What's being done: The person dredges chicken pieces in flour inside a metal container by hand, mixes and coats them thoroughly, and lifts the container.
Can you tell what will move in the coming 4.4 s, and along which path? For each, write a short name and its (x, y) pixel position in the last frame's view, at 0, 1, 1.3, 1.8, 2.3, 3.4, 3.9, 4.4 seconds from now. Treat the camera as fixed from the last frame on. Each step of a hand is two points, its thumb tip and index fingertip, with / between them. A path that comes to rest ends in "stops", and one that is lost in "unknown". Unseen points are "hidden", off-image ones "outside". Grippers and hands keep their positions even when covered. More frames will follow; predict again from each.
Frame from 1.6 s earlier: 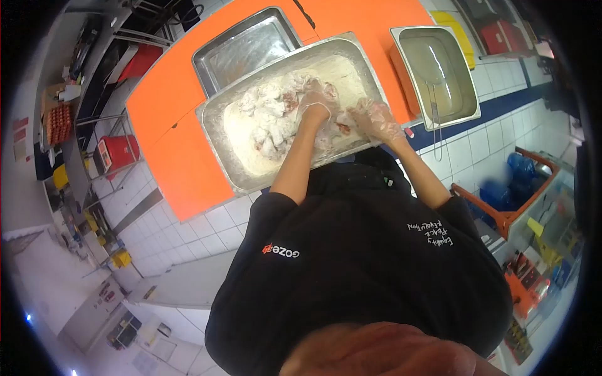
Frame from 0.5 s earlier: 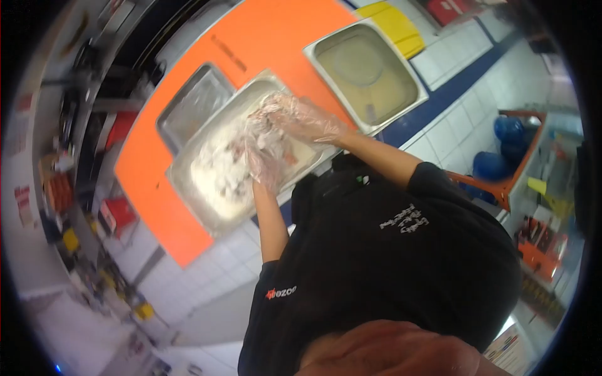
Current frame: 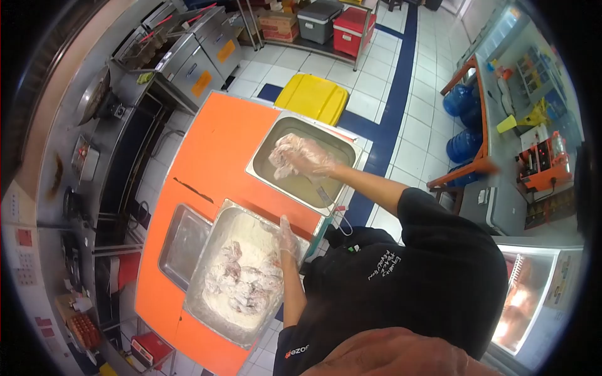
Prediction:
large metal flour container: (245, 273) (252, 258) (251, 259) (250, 258) (248, 264) stops
handful of chicken pieces: (286, 156) (286, 156) (284, 157) (277, 157) (283, 165) (238, 234) stops
left hand: (285, 215)/(283, 214) (304, 201)/(294, 207) (304, 202)/(307, 204) (310, 205)/(295, 209) (291, 251)/(278, 241) (249, 266)/(242, 261) (238, 267)/(229, 264) (247, 264)/(236, 264)
right hand: (287, 152)/(281, 152) (283, 158)/(285, 152) (283, 148)/(284, 144) (279, 146)/(278, 142) (279, 154)/(277, 149) (252, 263)/(256, 253) (250, 258)/(243, 249) (246, 268)/(239, 262)

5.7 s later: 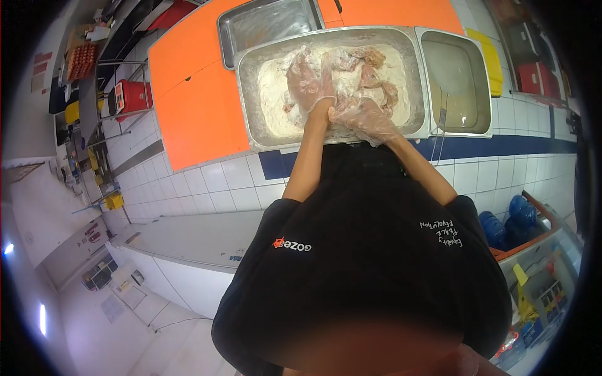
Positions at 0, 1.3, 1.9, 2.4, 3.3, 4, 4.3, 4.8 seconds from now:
handful of chicken pieces: hidden hidden (346, 88) (358, 76) (389, 73) (450, 70) (448, 67) (456, 67)
left hand: (330, 61)/(302, 52) (322, 76)/(320, 70) (347, 89)/(346, 90) (351, 70)/(347, 51) (334, 93)/(305, 76) (316, 111)/(288, 102) (312, 110)/(288, 101) (308, 107)/(288, 102)
right hand: (338, 117)/(342, 120) (364, 98)/(369, 98) (358, 99)/(364, 101) (360, 87)/(373, 88) (412, 58)/(401, 65) (453, 66)/(453, 66) (449, 67)/(449, 64) (465, 63)/(465, 63)

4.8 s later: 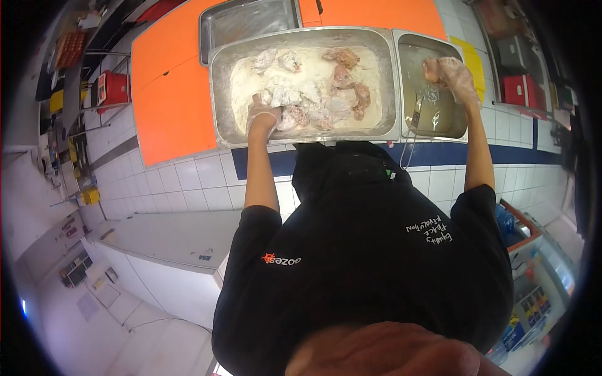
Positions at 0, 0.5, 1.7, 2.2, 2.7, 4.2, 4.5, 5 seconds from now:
handful of chicken pieces: (434, 70) (438, 74) (352, 66) stops
left hand: (277, 106)/(259, 100) (269, 111)/(253, 106) (272, 107)/(273, 101) (260, 114)/(257, 117) (250, 109)/(243, 113) (292, 106)/(280, 88) (278, 93)/(272, 88) (320, 109)/(309, 93)
right hand: (443, 66)/(443, 66) (444, 70)/(446, 68) (323, 115)/(333, 109) (322, 110)/(334, 102) (328, 104)/(336, 107) (341, 90)/(334, 96) (339, 87)/(332, 92) (333, 100)/(330, 105)

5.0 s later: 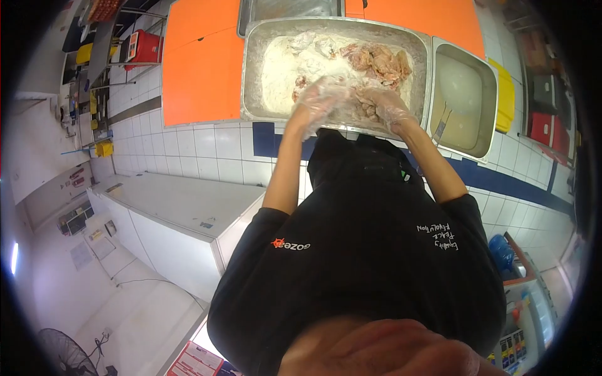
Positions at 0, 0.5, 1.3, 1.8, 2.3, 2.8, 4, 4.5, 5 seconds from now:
handful of chicken pieces: hidden (348, 94) (354, 86) (464, 79) (458, 91) (461, 85) (386, 51) stops
left hand: (349, 97)/(341, 81) (309, 97)/(302, 90) (341, 84)/(331, 70) (317, 82)/(306, 64) (316, 81)/(306, 64) (318, 81)/(304, 64) (307, 74)/(304, 71) (347, 73)/(322, 53) (320, 110)/(311, 98)
right hand: (364, 91)/(360, 97) (361, 96)/(360, 100) (368, 83)/(361, 84) (477, 69)/(467, 64) (455, 86)/(457, 87) (474, 79)/(472, 76) (389, 60)/(389, 44) (353, 68)/(366, 70) (366, 92)/(372, 90)

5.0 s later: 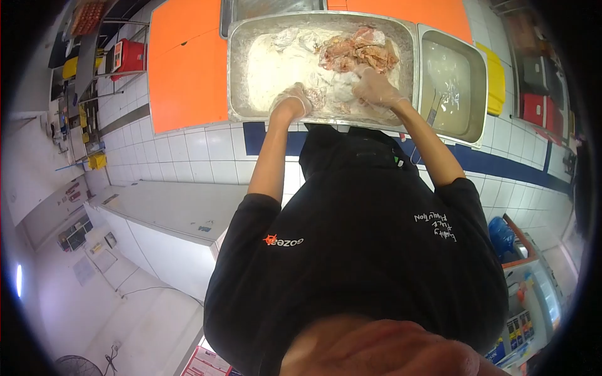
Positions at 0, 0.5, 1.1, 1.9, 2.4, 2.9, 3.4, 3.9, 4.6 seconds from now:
handful of chicken pieces: (322, 92) (301, 87) (329, 75) (452, 60) (447, 72) (435, 52) (345, 51) stops
handful of floured chicken pieces: hidden hidden hidden hidden hidden hidden hidden (353, 94) (339, 93)
left hand: (308, 105)/(298, 94) (286, 87)/(288, 83) (312, 75)/(321, 79) (320, 101)/(311, 100) (318, 88)/(302, 87) (327, 92)/(319, 81) (333, 94)/(323, 73) (348, 99)/(324, 88) (333, 105)/(327, 88)
right hand: (353, 84)/(359, 81) (352, 86)/(355, 88) (355, 78)/(348, 80) (465, 67)/(466, 77) (456, 75)/(460, 80) (459, 57)/(458, 70) (342, 83)/(341, 78) (365, 86)/(378, 86) (361, 92)/(364, 89)

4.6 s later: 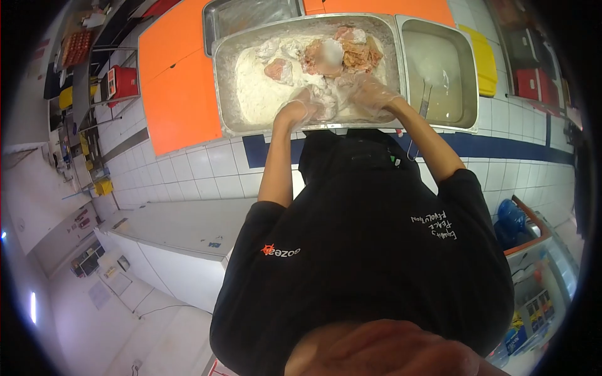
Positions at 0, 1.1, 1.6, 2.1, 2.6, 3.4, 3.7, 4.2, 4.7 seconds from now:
handful of floured chicken pieces: (326, 97) (323, 94) (321, 95) (319, 91) (340, 91) (330, 80) (339, 83) (346, 84) (344, 80)
left hand: (322, 110)/(314, 93) (315, 90)/(301, 78) (318, 100)/(310, 90) (322, 87)/(315, 76) (304, 84)/(283, 70) (325, 87)/(315, 66) (341, 93)/(328, 74) (352, 99)/(332, 70) (341, 90)/(324, 64)
right hand: (348, 93)/(351, 90) (348, 100)/(354, 96) (343, 103)/(346, 87) (334, 100)/(342, 92) (351, 97)/(362, 94) (354, 66)/(340, 68) (359, 67)/(345, 72) (359, 71)/(346, 78) (353, 77)/(346, 81)

